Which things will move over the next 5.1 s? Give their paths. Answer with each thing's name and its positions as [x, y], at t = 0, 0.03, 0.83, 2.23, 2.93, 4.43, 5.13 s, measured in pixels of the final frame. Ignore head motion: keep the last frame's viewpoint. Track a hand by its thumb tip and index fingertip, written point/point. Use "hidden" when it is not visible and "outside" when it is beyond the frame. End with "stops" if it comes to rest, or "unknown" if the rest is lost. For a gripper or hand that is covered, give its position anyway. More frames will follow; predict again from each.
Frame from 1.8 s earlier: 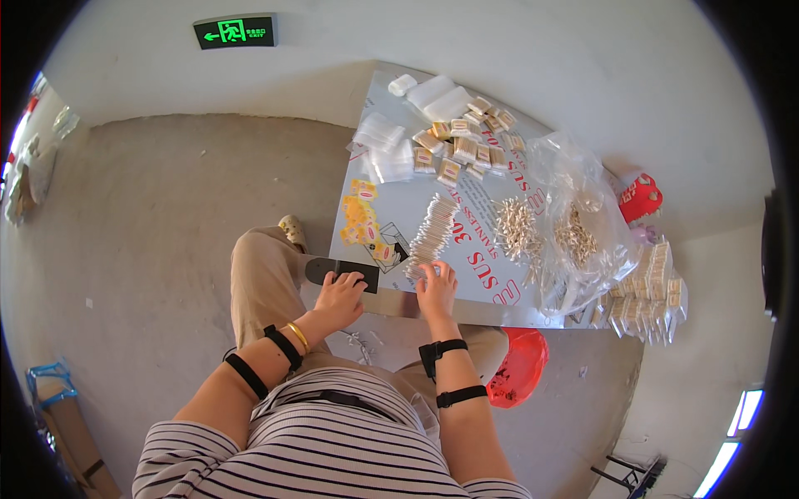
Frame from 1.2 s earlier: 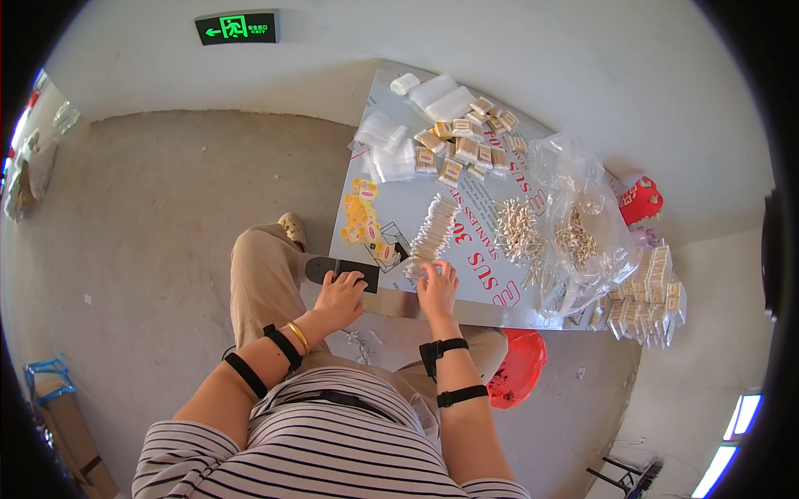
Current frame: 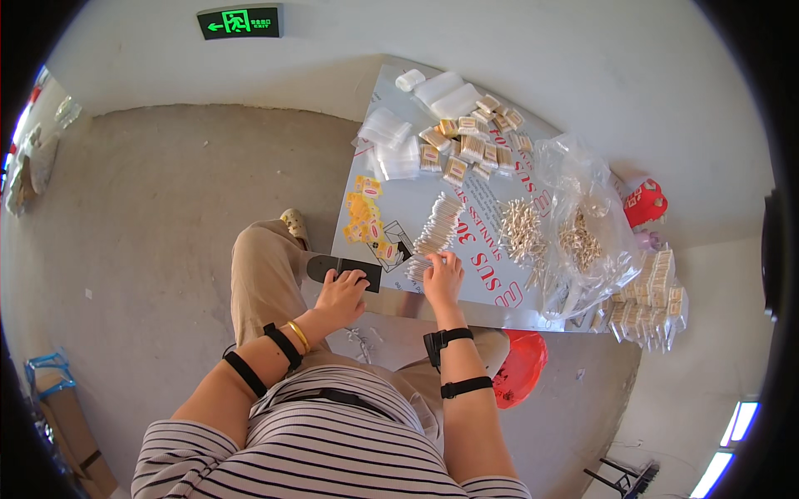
single cotton swab: hidden hidden hidden hidden [421, 273] [443, 288] [442, 304]
left hand: [362, 306]/[366, 286] [362, 306]/[366, 286] [415, 287]/[420, 262] [408, 293]/[414, 264] [397, 276]/[401, 269] [422, 292]/[418, 288] [429, 286]/[429, 297]
right hand: [429, 269]/[427, 259] [429, 270]/[427, 260] [439, 296]/[443, 277] [439, 320]/[441, 321] [436, 285]/[438, 276] [468, 292]/[462, 286] [465, 311]/[459, 305]

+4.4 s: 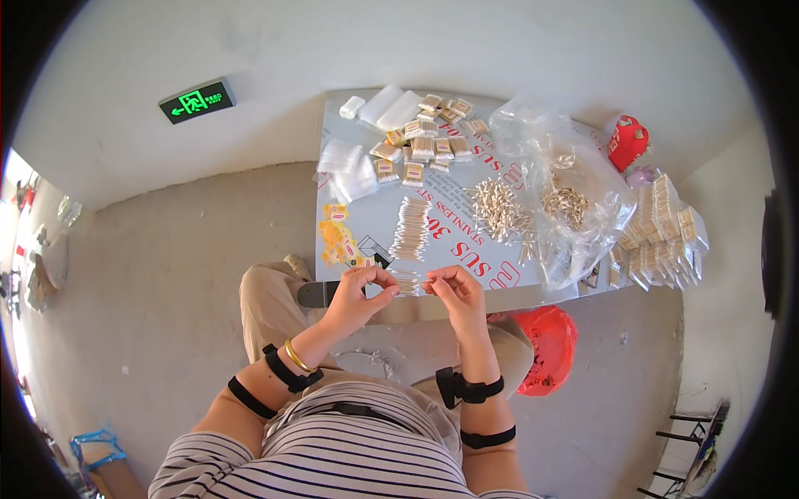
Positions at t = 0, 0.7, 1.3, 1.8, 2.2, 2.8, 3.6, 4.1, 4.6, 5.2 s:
left hand: [394, 291]/[391, 288] [394, 282]/[401, 294] [398, 283]/[400, 286] [398, 281]/[401, 291] [388, 273]/[393, 299] [385, 271]/[390, 273] [398, 269]/[405, 267] [387, 282]/[390, 265] [398, 305]/[380, 269] [399, 304]/[386, 269]
right hand: [436, 279]/[429, 275] [438, 298]/[431, 294] [454, 282]/[440, 279] [434, 295]/[434, 283] [433, 304]/[432, 305] [575, 335]/[582, 332] [467, 298]/[468, 293] [416, 298]/[426, 275] [396, 303]/[414, 272] [386, 305]/[404, 272]

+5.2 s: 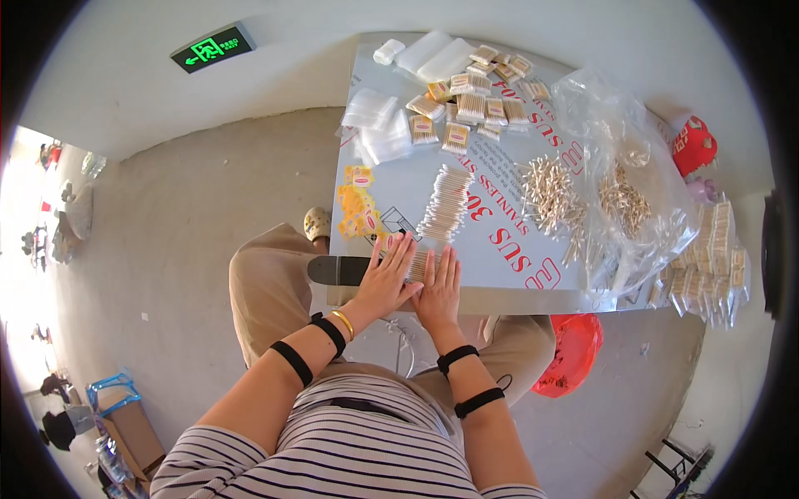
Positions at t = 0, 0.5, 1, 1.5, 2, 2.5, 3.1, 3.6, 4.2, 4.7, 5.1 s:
small bunch of cotton swabs: [419, 264] [420, 265] [420, 267] [419, 266] [420, 264] [420, 264] [420, 266] [420, 265] [422, 264] [422, 263] [393, 265]
small yellow paper label: [385, 240] [385, 240] [385, 240] [385, 240] [385, 240] [385, 240] [385, 240] [385, 240] [389, 242] [366, 249] [348, 254]
left hand: [421, 287]/[412, 246] [414, 288]/[410, 248] [404, 283]/[402, 254] [405, 284]/[404, 258] [402, 289]/[400, 262] [400, 293]/[399, 266] [399, 298]/[399, 270] [399, 302]/[398, 274] [377, 250]/[378, 233] [387, 242]/[389, 235] [351, 252]/[345, 247]
right hand: [408, 284]/[433, 251] [408, 285]/[434, 250] [406, 284]/[435, 249] [407, 284]/[434, 249] [405, 283]/[433, 248] [405, 283]/[433, 247] [405, 283]/[433, 248] [406, 283]/[433, 248] [410, 283]/[436, 248] [408, 283]/[436, 248] [380, 283]/[409, 247]

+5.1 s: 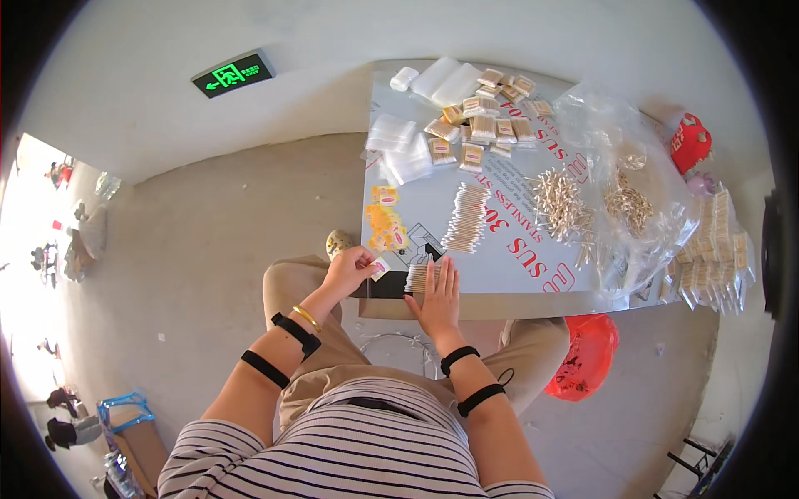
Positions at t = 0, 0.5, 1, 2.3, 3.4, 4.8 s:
small bunch of cotton swabs: [419, 278] [400, 282] [403, 282] [402, 281] [403, 281] [390, 281]
small yellow paper label: [378, 268] [397, 281] [402, 281] [402, 280] [404, 280] [389, 281]
left hand: [379, 267]/[373, 263] [395, 282]/[392, 269] [400, 280]/[401, 267] [393, 293]/[382, 259] [375, 286]/[366, 274] [379, 282]/[371, 284]
right hand: [407, 297]/[433, 261] [390, 296]/[415, 262] [394, 297]/[417, 263] [397, 294]/[415, 262] [399, 293]/[417, 261] [383, 294]/[403, 262]

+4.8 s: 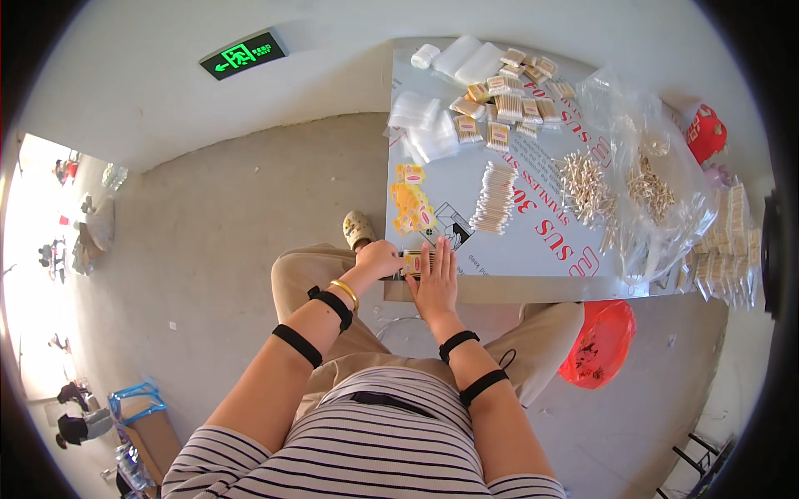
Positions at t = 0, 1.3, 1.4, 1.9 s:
right hand: [407, 276]/[428, 244] [401, 284]/[424, 246] [400, 286]/[423, 249] [390, 287]/[411, 250]

